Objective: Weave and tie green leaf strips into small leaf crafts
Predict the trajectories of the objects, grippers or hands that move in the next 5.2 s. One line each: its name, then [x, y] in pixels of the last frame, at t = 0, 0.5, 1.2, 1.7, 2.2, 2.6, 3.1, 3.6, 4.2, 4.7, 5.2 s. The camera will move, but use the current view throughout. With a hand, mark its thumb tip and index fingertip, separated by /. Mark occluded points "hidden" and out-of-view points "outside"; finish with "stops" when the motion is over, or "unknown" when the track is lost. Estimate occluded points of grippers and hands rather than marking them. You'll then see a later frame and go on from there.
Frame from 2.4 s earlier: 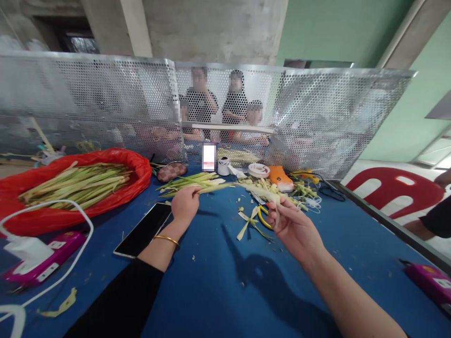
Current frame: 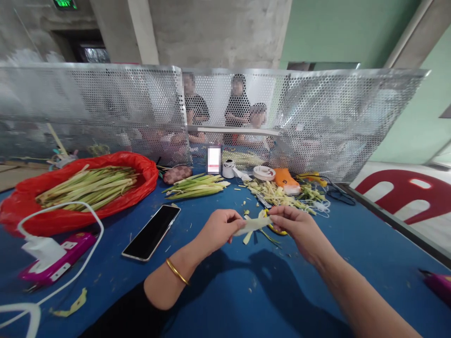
pale green leaf strip: [254, 224] [263, 219] [240, 250] [253, 223] [244, 217] [239, 214] [229, 202] [234, 208] [210, 218] stops
scissors with red and yellow handles: [272, 217] [272, 217] [272, 217] [272, 217] [272, 215] [285, 219] [266, 233] [262, 236] [285, 225] [266, 217] [266, 217]
left hand: [248, 223]/[245, 230] [246, 225]/[245, 229] [259, 228]/[259, 228] [246, 229]/[247, 233] [243, 221]/[243, 224] [239, 215]/[240, 216] [231, 204]/[230, 203] [237, 209]/[237, 211] [211, 199]/[213, 199] stops
right hand: [268, 217]/[267, 215] [281, 206]/[283, 204] [262, 222]/[262, 222] [276, 209]/[275, 210] [283, 225]/[280, 217] [282, 223]/[281, 213] [266, 240]/[258, 220] [255, 239]/[252, 231] [287, 225]/[286, 218] [227, 219]/[224, 216] [243, 182]/[244, 178]

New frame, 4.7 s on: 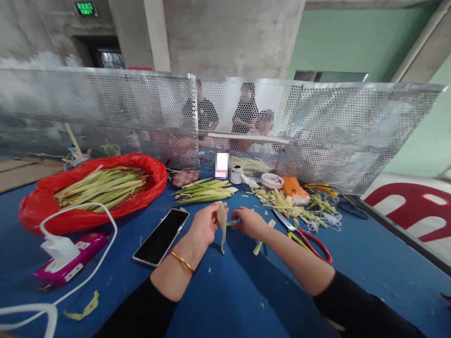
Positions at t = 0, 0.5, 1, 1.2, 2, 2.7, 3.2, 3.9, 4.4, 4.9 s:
pale green leaf strip: [223, 223] [223, 227] [230, 229] [237, 230] [249, 247] [255, 243] [262, 234] [259, 221] [245, 219] [244, 221]
white tissue: [249, 182] [247, 179] [257, 172] [237, 199] [258, 226] [266, 221] [266, 220] [265, 228] [257, 253] [265, 228]
left hand: [220, 205]/[223, 203] [222, 206]/[223, 205] [233, 208]/[233, 208] [244, 209]/[239, 211] [257, 226]/[253, 223] [262, 234]/[255, 228] [271, 241]/[259, 237] [262, 227]/[261, 231] [243, 210]/[241, 215] [238, 210]/[237, 212]
right hand: [236, 226]/[233, 222] [252, 189]/[252, 184] [259, 173]/[259, 167] [244, 195]/[238, 191] [251, 227]/[252, 234] [259, 220]/[261, 226] [268, 215]/[269, 217] [254, 224]/[251, 229] [248, 228]/[255, 242] unknown

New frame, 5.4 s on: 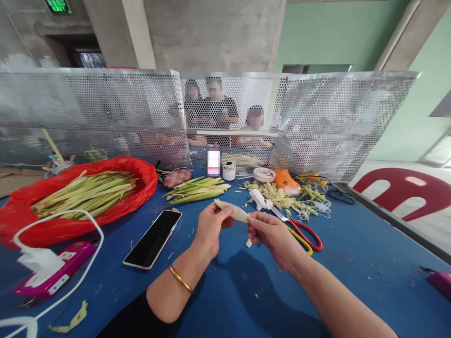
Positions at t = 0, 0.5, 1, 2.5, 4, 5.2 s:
pale green leaf strip: [237, 213] [234, 212] [236, 236] [219, 230] [223, 227] [208, 226]
scissors with red and yellow handles: [296, 230] [296, 230] [296, 230] hidden [271, 232] [301, 233]
left hand: [235, 207]/[231, 207] [226, 212]/[224, 201] [249, 216]/[248, 230] [226, 210]/[225, 210] [235, 207]/[232, 201] [214, 199]/[213, 202]
right hand: [245, 218]/[247, 226] [252, 212]/[254, 215] [250, 219]/[247, 223] unknown

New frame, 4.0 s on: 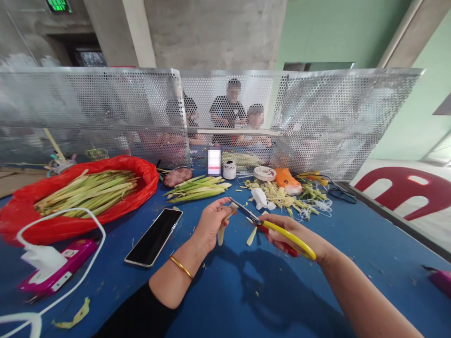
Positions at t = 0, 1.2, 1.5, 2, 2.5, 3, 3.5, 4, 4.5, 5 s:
pale green leaf strip: [223, 225] [209, 225] [213, 226] [238, 220] [251, 213] [242, 216] [237, 210] [240, 222] [242, 223] [241, 212]
scissors with red and yellow handles: [271, 230] [302, 231] stops
left hand: [236, 206]/[232, 200] [215, 197]/[214, 200] [219, 201]/[218, 201] [235, 208]/[229, 202] [236, 211]/[231, 206] [247, 213]/[250, 226] [252, 221]/[250, 224] [255, 222]/[253, 224] [258, 227]/[255, 226] [251, 225]/[248, 223]
right hand: [265, 231]/[255, 223] [236, 214]/[234, 209] [239, 192]/[234, 195] [238, 225]/[243, 236] [267, 209]/[266, 209] [259, 229]/[250, 226] [253, 229]/[246, 233] [254, 226]/[252, 230] [254, 227]/[259, 219] [254, 228]/[249, 231]

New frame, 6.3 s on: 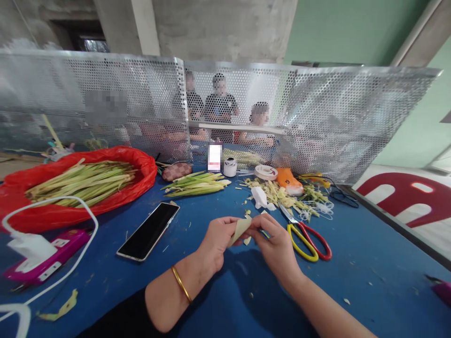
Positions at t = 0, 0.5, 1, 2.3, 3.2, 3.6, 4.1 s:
pale green leaf strip: [240, 229] [242, 224] [244, 231] [256, 232] [240, 213] [246, 217] [253, 228]
right hand: [253, 228]/[250, 234] [253, 226]/[252, 231] [251, 225]/[260, 225] [257, 226]/[257, 227] [253, 225]/[251, 230] [252, 223]/[256, 229] [253, 226]/[256, 229]

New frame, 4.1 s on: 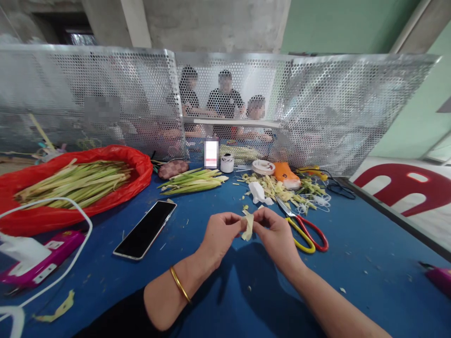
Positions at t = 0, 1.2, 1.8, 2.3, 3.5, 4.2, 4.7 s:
pale green leaf strip: [249, 223] [241, 209] [239, 211] [238, 211] [238, 211] [243, 212] [238, 211]

